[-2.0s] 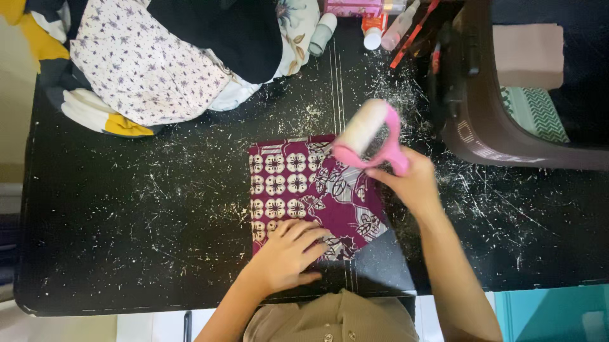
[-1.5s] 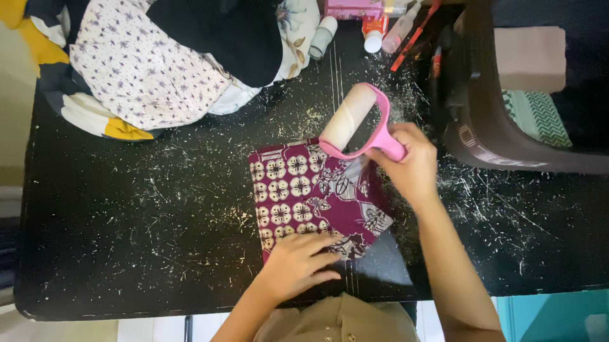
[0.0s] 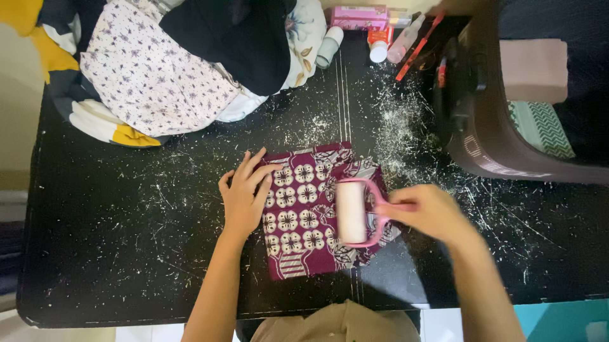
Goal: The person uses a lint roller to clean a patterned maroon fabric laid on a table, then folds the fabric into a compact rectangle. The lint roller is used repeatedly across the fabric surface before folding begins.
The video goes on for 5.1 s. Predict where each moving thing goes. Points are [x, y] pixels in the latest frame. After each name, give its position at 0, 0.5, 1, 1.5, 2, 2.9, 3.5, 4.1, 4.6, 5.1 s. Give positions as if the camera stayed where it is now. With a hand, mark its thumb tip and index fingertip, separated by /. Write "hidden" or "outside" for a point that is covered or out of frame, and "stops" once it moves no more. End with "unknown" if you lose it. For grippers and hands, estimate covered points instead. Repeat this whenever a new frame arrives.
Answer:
pink lint roller: [352, 212] [303, 249] [376, 231] [280, 187] [397, 192] [307, 207] [317, 166] [352, 164] [319, 146] [296, 142]
maroon patterned shirt: [319, 211] [319, 211] [319, 211] [319, 211] [322, 212] [324, 185] stops
left hand: [269, 178]/[279, 170] [270, 179]/[279, 170] [276, 180]/[281, 170] [264, 176]/[272, 161] [287, 188]/[273, 162] [271, 166]/[254, 142] [271, 170]/[264, 146] [273, 168]/[269, 143] [276, 161]/[274, 139] [275, 163]/[275, 142]
right hand: [374, 213]/[389, 218] [326, 241]/[349, 239] [403, 224]/[419, 236] [306, 184]/[321, 186] [430, 200]/[436, 214] [336, 203]/[344, 203] [347, 165]/[355, 165] [380, 161]/[390, 163] [343, 142]/[354, 146] [319, 135]/[330, 137]

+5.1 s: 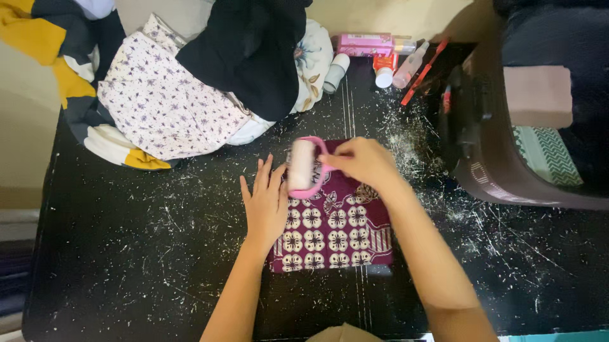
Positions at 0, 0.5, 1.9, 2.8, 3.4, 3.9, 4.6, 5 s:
pink lint roller: [303, 166] [386, 179] [305, 226] [355, 160] [388, 237] [378, 139] [388, 128] [388, 128]
maroon patterned shirt: [329, 208] [329, 208] [329, 208] [329, 208] [329, 208] [340, 219] [345, 210] [473, 180]
left hand: [282, 187]/[282, 166] [272, 177]/[264, 156] [271, 181]/[270, 160] [322, 203]/[319, 172] [301, 196]/[305, 176] [315, 228]/[287, 220] [308, 234]/[289, 195] [399, 193]/[372, 158]
right hand: [325, 160]/[336, 161] [402, 179]/[419, 180] [332, 224]/[338, 228] [369, 197]/[374, 171] [429, 267]/[419, 225] [395, 179]/[402, 156] [405, 172]/[388, 161] [528, 158]/[490, 145]

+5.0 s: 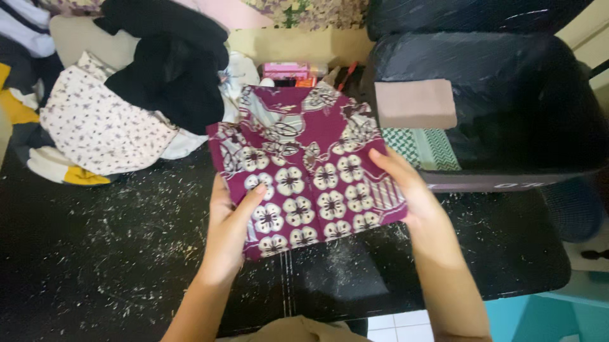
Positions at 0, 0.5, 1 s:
maroon patterned shirt: [306, 171] [426, 129] [438, 94]
left hand: [262, 189]/[248, 163] [365, 139]/[359, 117] [396, 111]/[382, 61]
right hand: [374, 154]/[357, 147] [492, 118]/[473, 108] [477, 96]/[465, 92]

